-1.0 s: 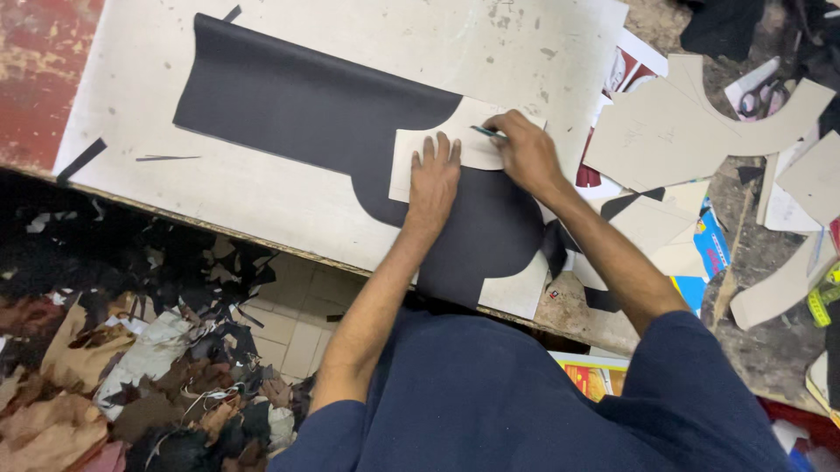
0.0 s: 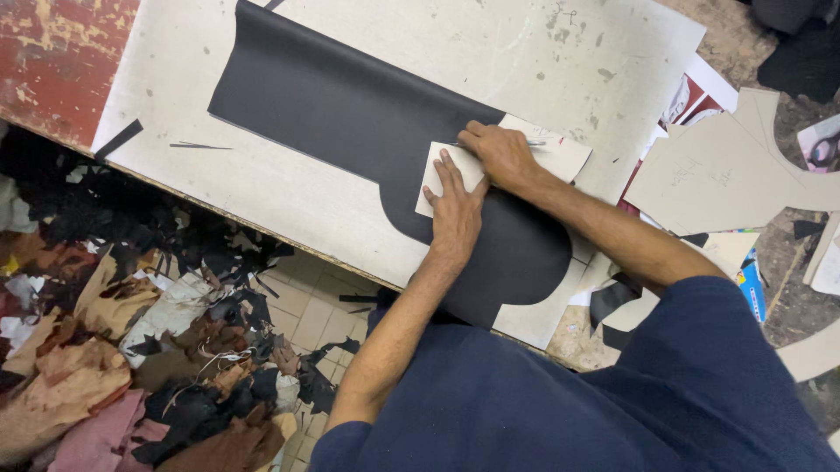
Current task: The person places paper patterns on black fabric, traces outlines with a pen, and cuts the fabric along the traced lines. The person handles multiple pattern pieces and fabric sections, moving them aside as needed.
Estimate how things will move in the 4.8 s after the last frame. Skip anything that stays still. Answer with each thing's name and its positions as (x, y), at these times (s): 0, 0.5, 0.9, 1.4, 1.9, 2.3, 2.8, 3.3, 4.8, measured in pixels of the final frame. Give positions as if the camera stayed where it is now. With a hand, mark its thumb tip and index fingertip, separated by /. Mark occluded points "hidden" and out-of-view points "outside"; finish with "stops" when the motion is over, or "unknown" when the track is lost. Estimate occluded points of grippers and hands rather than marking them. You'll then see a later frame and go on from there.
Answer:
teal-handled cutting knife: (505, 143) (551, 47) (505, 217) (438, 168) (417, 168) (407, 226) (490, 243) (520, 252) (453, 258)
left hand: (471, 196)/(484, 169) (468, 191)/(494, 160) (469, 159)/(500, 154) (503, 162)/(524, 167) (528, 177)/(509, 164) (487, 161)/(533, 173) (442, 211)/(504, 172) (454, 179)/(499, 166) (460, 191)/(513, 172)
right hand: (473, 147)/(463, 139) (523, 91)/(513, 91) (518, 213)/(518, 203) (437, 164)/(445, 157) (435, 185)/(440, 184) (437, 243)/(433, 228) (475, 236)/(459, 221) (505, 245)/(485, 227) (467, 263)/(474, 253)

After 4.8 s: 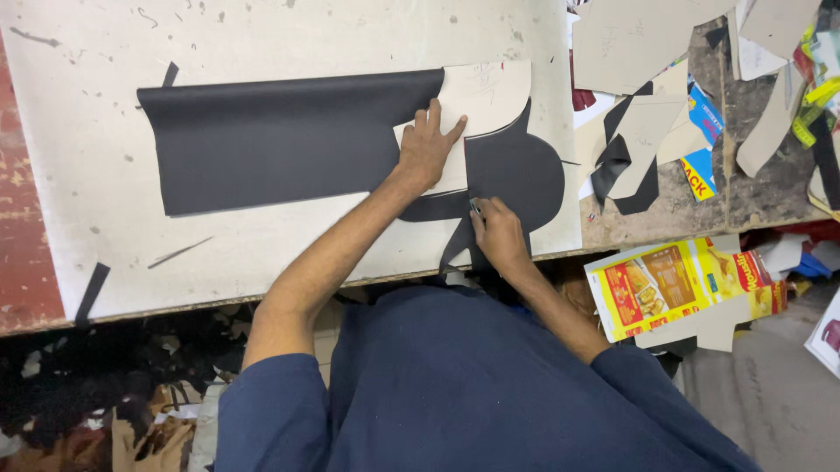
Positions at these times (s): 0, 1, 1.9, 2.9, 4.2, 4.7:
beige paper pattern: (466, 111) (389, 31) (289, 43) (312, 104) outside outside
teal-handled cutting knife: (475, 207) (559, 134) stops
pattern-shaped black fabric piece: hidden (479, 101) (465, 110) outside outside outside
left hand: (428, 157)/(466, 114) (362, 89)/(356, 77) (314, 80)/(280, 78) (361, 137)/(345, 141) outside (75, 272)/(56, 268)
right hand: (475, 212)/(475, 201) (522, 57)/(529, 36) (492, 88)/(508, 61) outside outside (205, 141)/(187, 123)

